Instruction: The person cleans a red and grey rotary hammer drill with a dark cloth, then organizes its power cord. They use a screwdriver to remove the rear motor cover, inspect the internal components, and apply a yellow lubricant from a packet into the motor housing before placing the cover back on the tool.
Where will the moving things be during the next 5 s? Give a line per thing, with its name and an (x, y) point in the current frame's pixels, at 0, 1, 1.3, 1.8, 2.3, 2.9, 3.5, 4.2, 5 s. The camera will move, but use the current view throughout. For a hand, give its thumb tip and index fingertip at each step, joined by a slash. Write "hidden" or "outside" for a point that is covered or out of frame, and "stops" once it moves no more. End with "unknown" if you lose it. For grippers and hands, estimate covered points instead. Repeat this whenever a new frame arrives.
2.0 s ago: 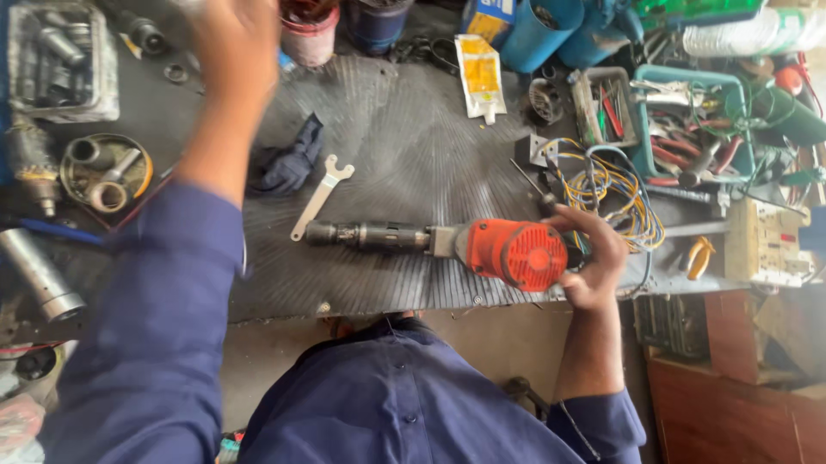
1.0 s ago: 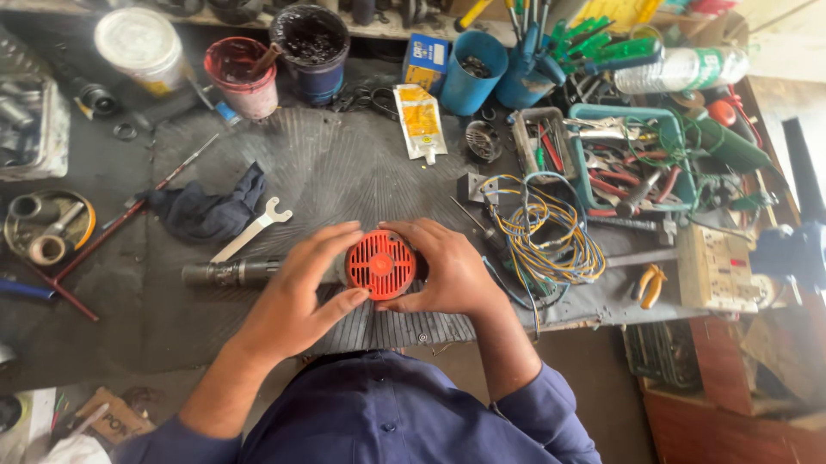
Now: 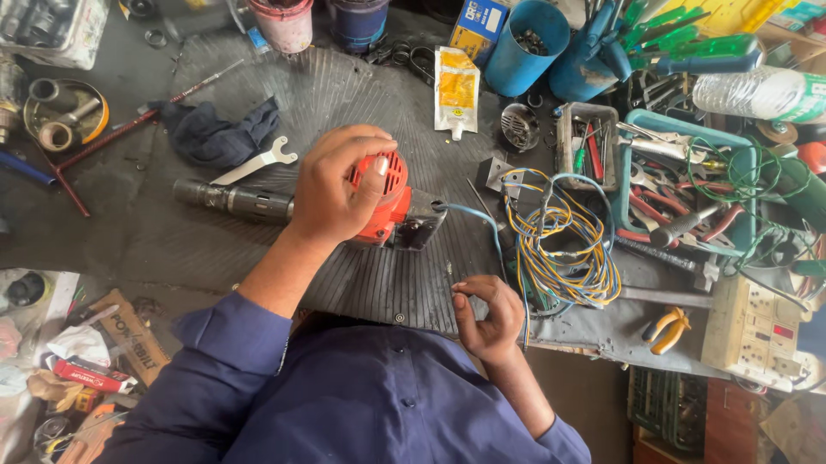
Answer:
red and grey rotary hammer drill: (361, 206) (369, 239) (357, 244) (358, 255) (374, 251) stops
yellow and blue power cord: (561, 245) (561, 245) (561, 245) (561, 245) (561, 245) (562, 258) (568, 258) (574, 265) (571, 265)
left hand: (388, 161)/(391, 146) (343, 331)/(374, 319) (275, 273)/(267, 232) (302, 272)/(305, 219) (320, 244)/(327, 197) (320, 225)/(328, 194) (477, 424)/(533, 407) (555, 379)/(570, 384) (590, 396)/(567, 389)
right hand: (457, 289)/(463, 284) (419, 223)/(443, 197) (396, 252)/(416, 246) (414, 253)/(441, 233) (411, 237)/(433, 220) (524, 352)/(505, 343) (493, 424)/(518, 423) (545, 426)/(552, 419) (601, 405)/(611, 402)

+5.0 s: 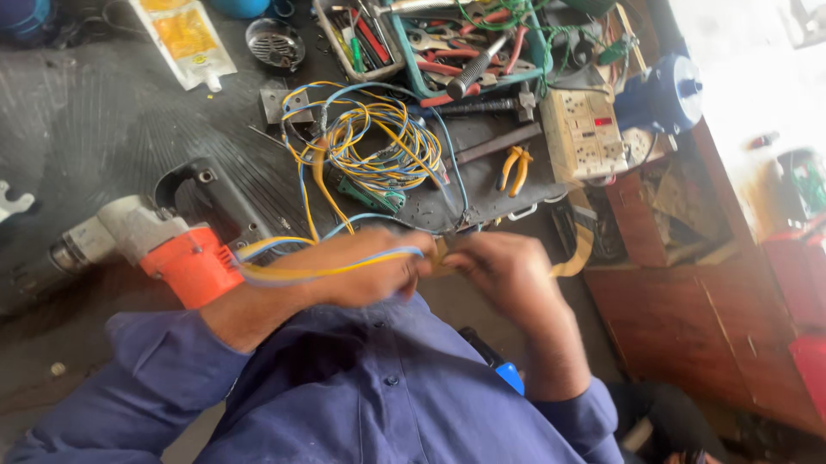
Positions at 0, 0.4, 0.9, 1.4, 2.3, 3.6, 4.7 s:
yellow and blue power cord: (372, 155) (370, 145) (386, 151) (339, 140) (344, 152) (343, 153) (374, 134)
left hand: (426, 264)/(417, 268) (305, 144)/(320, 96) (400, 170)/(400, 117) (444, 151)/(459, 118) (461, 228)/(468, 214) (429, 275)/(446, 256) (282, 366)/(289, 342)
right hand: (455, 265)/(464, 258) (538, 272)/(536, 267) (681, 182)/(661, 176) (626, 161)/(630, 154) (609, 161)/(615, 156) (589, 149)/(592, 150) (295, 204)/(291, 171)

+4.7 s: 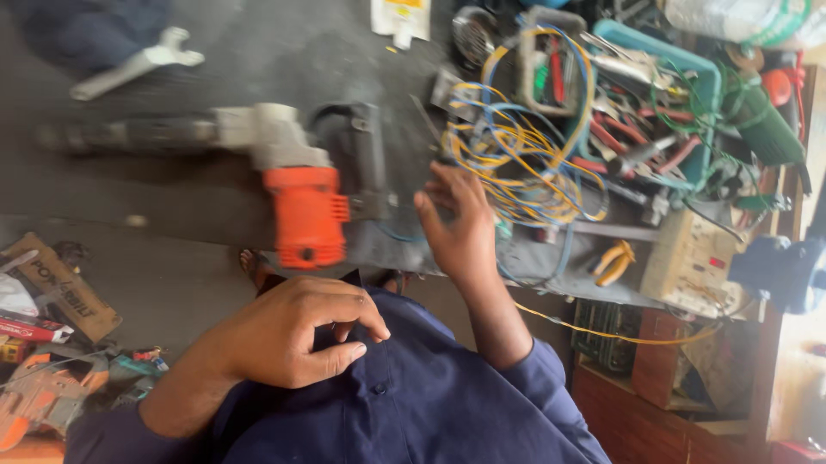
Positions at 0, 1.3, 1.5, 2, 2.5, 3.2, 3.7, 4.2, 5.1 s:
red and grey rotary hammer drill: (294, 165) (310, 179) (311, 177) (310, 178) (305, 174) (273, 152) (265, 166) (264, 165) (270, 147)
yellow and blue power cord: (523, 161) (523, 161) (523, 161) (523, 161) (523, 161) (523, 161) (523, 161) (489, 158) (499, 155)
left hand: (355, 353)/(374, 334) (166, 158)/(141, 151) (161, 157)/(133, 149) (163, 158)/(136, 146) (164, 155)/(144, 140) (379, 151)/(336, 103) (373, 148)/(326, 82) (367, 143)/(330, 77) (380, 147)/(354, 73)
right hand: (422, 196)/(436, 165) (350, 152)/(397, 148) (350, 148)/(394, 152) (349, 148)/(386, 156) (346, 143)/(382, 154) (351, 130)/(369, 129) (653, 265)/(658, 254) (697, 294)/(703, 291) (712, 283)/(716, 288)

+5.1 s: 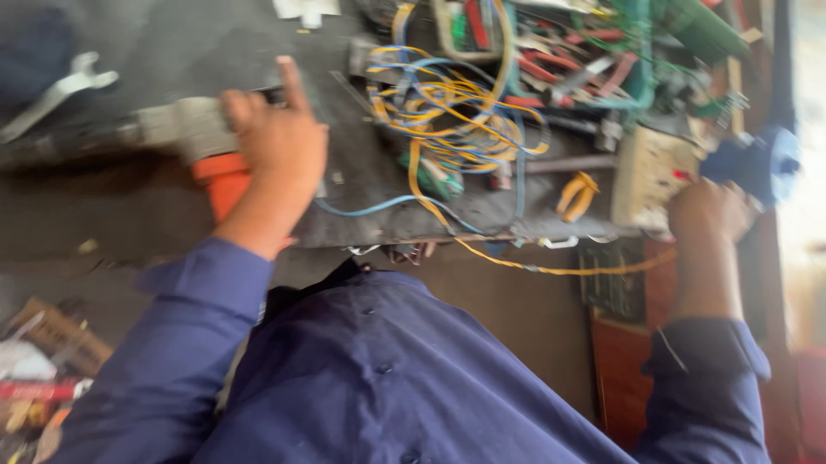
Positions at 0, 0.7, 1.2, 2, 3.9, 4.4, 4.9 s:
red and grey rotary hammer drill: (213, 152) (145, 144) (226, 131) (221, 125) hidden hidden hidden
left hand: (321, 130)/(273, 61) (80, 161)/(54, 130) (131, 243)/(134, 225) (131, 236)/(133, 226) unknown
right hand: (681, 193)/(688, 197) (284, 127)/(315, 101) (288, 120)/(338, 119) (284, 120)/(327, 135) (690, 202)/(691, 202) (674, 214)/(678, 213) (657, 236)/(663, 234)

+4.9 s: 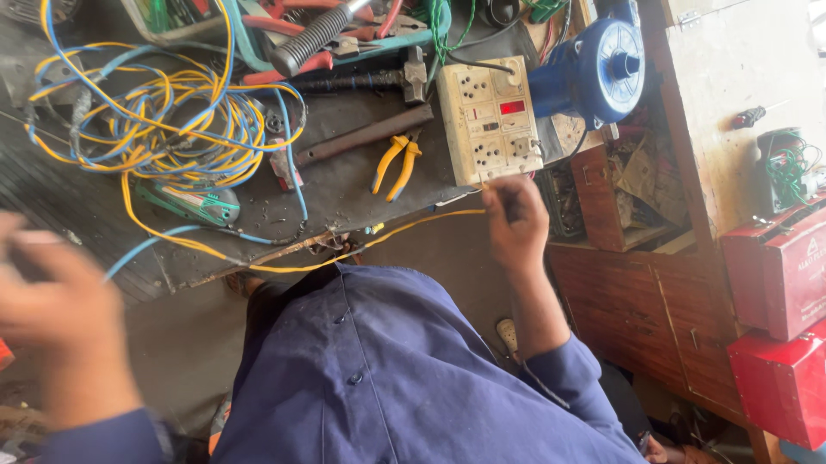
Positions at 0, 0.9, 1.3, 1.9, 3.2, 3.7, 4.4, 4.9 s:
yellow and blue power cord: (178, 125) (172, 134) (171, 133) (170, 135) (242, 141) (180, 125) stops
left hand: (114, 230)/(99, 224) (398, 298)/(398, 288) (386, 304)/(388, 291) (391, 284)/(386, 273) (376, 247)/(376, 240) (344, 248)/(350, 239) (347, 260)/(352, 249) (347, 268)/(353, 257)
right hand: (484, 191)/(491, 186) (423, 278)/(427, 271) (415, 280)/(419, 273) (413, 272)/(417, 267) (421, 252)/(422, 234) (512, 164)/(515, 155) (493, 167)/(497, 162) (493, 166)/(496, 159)

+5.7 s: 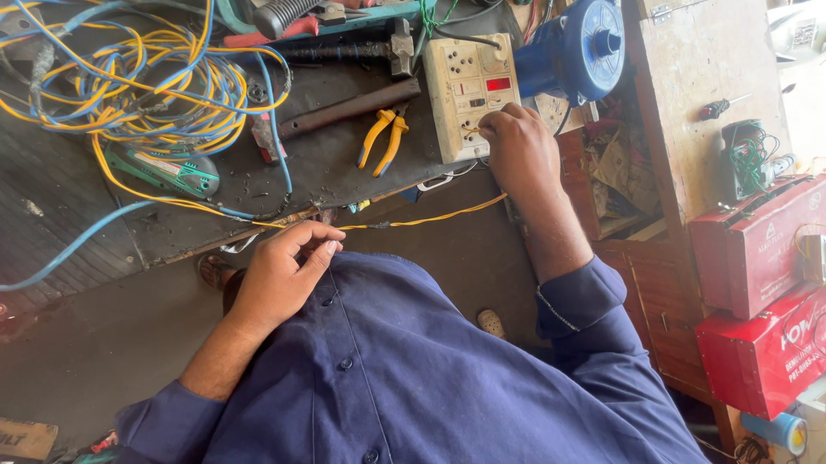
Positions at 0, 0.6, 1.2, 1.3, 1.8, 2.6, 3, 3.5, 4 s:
left hand: (334, 245)/(338, 235) (334, 248)/(338, 237) (320, 249)/(326, 239) (320, 249)/(325, 239) (266, 254)/(272, 242) outside outside outside outside
right hand: (483, 132)/(482, 129) (471, 129)/(479, 132) (468, 129)/(474, 126) (468, 129)/(474, 126) (457, 117)/(476, 94) outside outside outside outside

